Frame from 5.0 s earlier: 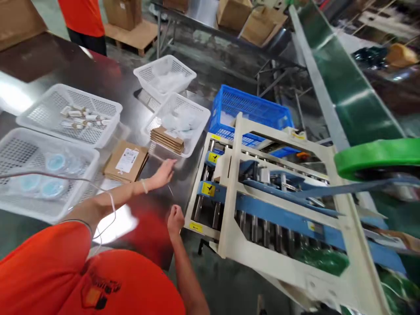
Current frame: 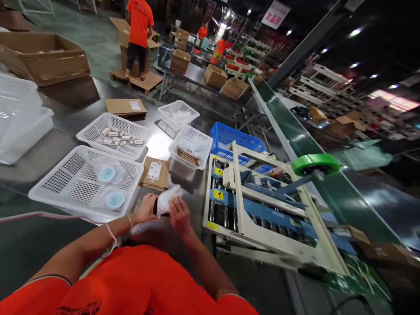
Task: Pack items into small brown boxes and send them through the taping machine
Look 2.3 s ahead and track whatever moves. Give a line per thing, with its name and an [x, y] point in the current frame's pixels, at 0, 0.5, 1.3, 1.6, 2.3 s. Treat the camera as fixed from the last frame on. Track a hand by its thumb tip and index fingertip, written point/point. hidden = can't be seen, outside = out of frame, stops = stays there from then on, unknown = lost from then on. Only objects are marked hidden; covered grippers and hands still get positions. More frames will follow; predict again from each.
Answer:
small brown box: [159, 208] [162, 203] [157, 206] [157, 206] [168, 203]
bagged round blue item: [168, 199] [163, 201] [155, 206] [156, 202] hidden
left hand: [156, 215]/[160, 202] [157, 213]/[156, 210] [147, 204]/[151, 195] [153, 205]/[155, 202] [163, 210]/[160, 192]

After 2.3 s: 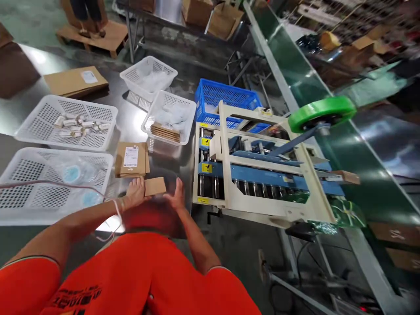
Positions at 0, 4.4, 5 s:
small brown box: [132, 158] hidden [148, 194]
bagged round blue item: [90, 199] hidden [144, 171]

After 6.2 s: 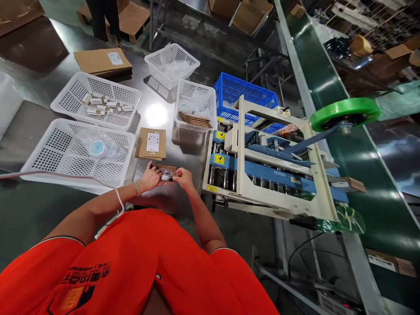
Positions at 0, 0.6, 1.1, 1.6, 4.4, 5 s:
small brown box: [165, 173] [161, 174] [160, 176] [179, 162] hidden hidden
small brown box: [152, 143] [152, 143] [152, 143] [152, 143] [167, 179] [172, 176]
left hand: [162, 181]/[161, 178] [157, 170]/[156, 163] [157, 174]/[161, 166] [175, 171]/[172, 157] [165, 182]/[168, 183] unknown
right hand: [175, 175]/[175, 174] [169, 184]/[165, 185] [168, 179]/[165, 171] [184, 174]/[190, 169] [173, 180]/[170, 181] [175, 174]/[176, 166]

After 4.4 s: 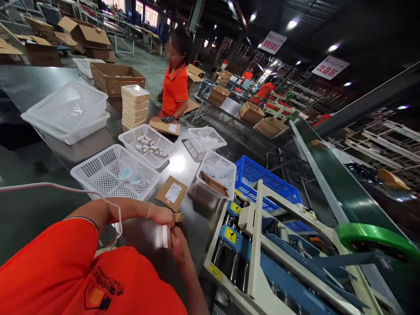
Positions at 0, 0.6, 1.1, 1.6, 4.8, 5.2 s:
small brown box: [171, 229] [176, 229] [161, 215] [153, 217] [158, 219] [187, 219]
bagged round blue item: [135, 179] [135, 179] [135, 179] [127, 173] hidden hidden
right hand: [175, 234]/[171, 233] [179, 228]/[182, 220] [149, 192]/[148, 196] [131, 174]/[128, 171] [155, 234]/[162, 215] [192, 238]/[197, 240]

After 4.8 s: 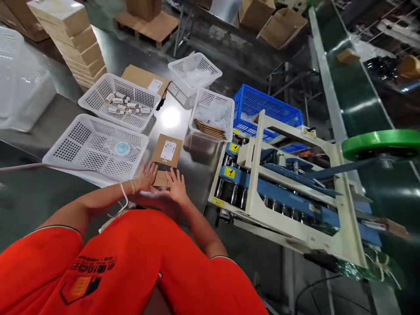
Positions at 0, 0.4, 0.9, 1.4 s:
small brown box: [161, 179] [188, 170] [238, 158] hidden
small brown box: [167, 151] [167, 151] [167, 151] [177, 150]
left hand: [159, 187]/[158, 166] [181, 176]/[181, 161] [230, 169]/[234, 153] [175, 155]/[169, 137]
right hand: [163, 190]/[165, 173] [198, 183]/[203, 183] unknown

